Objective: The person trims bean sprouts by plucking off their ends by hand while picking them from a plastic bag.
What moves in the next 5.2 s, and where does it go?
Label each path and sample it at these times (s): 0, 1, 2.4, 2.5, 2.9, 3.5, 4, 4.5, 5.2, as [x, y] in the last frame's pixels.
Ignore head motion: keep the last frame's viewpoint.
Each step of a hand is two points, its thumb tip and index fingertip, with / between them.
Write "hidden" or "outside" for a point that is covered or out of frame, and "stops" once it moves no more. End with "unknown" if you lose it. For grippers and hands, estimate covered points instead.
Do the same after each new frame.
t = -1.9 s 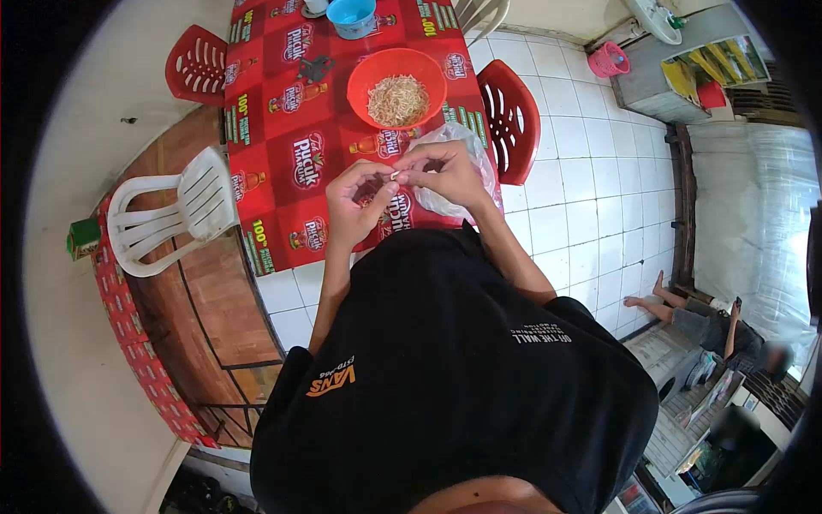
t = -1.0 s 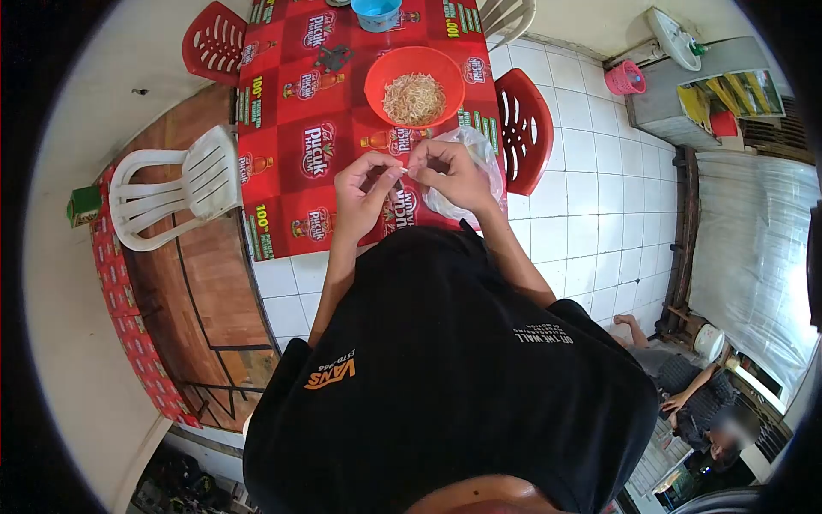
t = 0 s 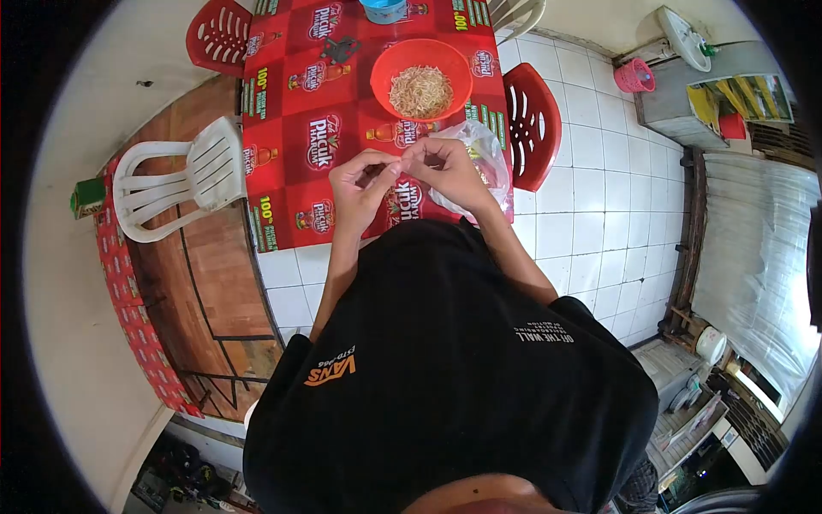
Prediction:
bean sprout: [401, 161] [411, 162] [398, 185] [398, 185] [397, 181] [370, 182] [370, 187] [420, 92] hidden
left hand: [394, 165]/[397, 160] [405, 167]/[404, 160] [356, 185]/[355, 182] [351, 186]/[352, 184] [354, 185]/[355, 182] [353, 187]/[354, 184] [368, 191]/[370, 189] [365, 191]/[363, 180] [371, 176]/[365, 159]
right hand: [404, 167]/[403, 166] [418, 165]/[418, 165] [401, 183]/[406, 179] [399, 184]/[402, 182] [401, 182]/[398, 180] [374, 179]/[373, 179] [377, 186]/[373, 184] [418, 97]/[423, 94] [384, 177]/[384, 178]

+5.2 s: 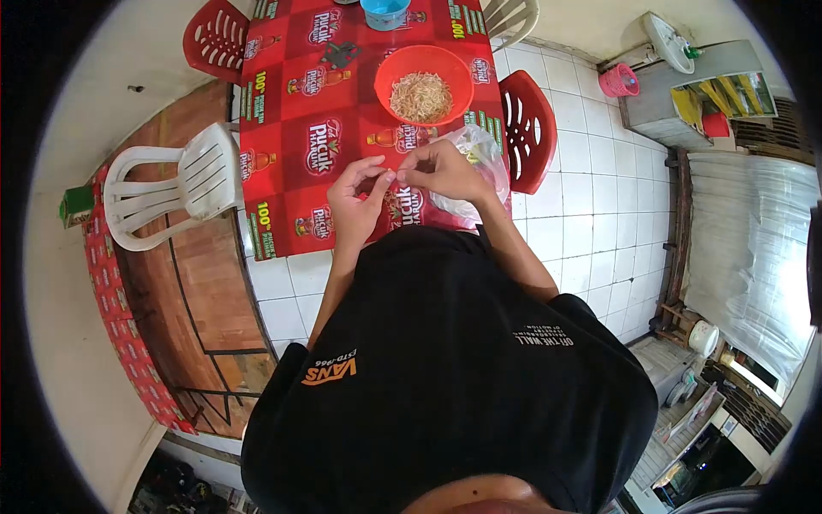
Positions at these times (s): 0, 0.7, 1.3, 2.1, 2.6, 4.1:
bean sprout: [396, 173] [398, 179] [405, 190] [406, 192] [404, 180] [445, 106]
left hand: [388, 174]/[382, 158] [390, 180]/[394, 181] [399, 194]/[403, 202] [399, 189]/[402, 190] [362, 184]/[366, 187] [403, 188]/[401, 193]
right hand: [401, 176]/[400, 178] [409, 184]/[405, 180] [414, 195]/[408, 187] [415, 198]/[413, 198] [409, 189]/[410, 184] [443, 107]/[450, 103]

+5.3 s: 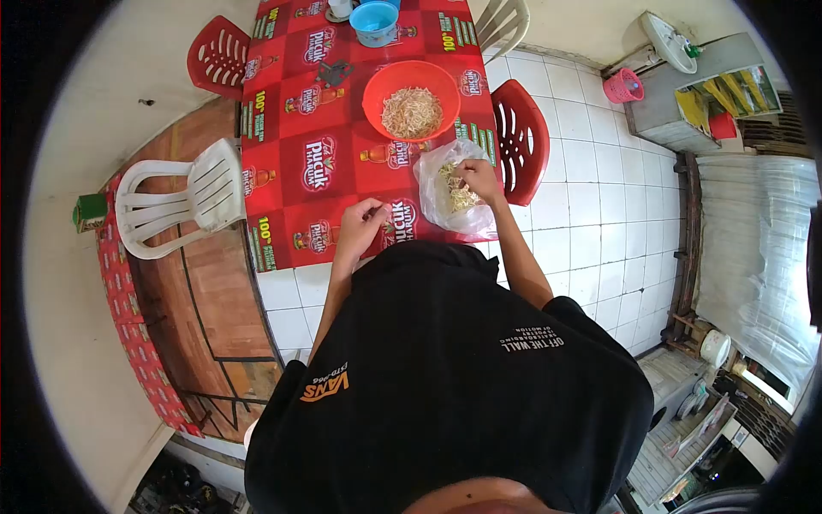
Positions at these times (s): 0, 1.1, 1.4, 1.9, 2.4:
bean sprout: [456, 179] [405, 204] [406, 205] [410, 200] [405, 209]
left hand: [389, 207]/[390, 209] [399, 207]/[400, 208] [398, 208]/[400, 206] [404, 200]/[405, 199] [398, 209]/[398, 207]
right hand: [456, 173]/[456, 177] [416, 207]/[412, 203] [412, 210]/[413, 209] [414, 201]/[412, 204] [408, 202]/[406, 212]

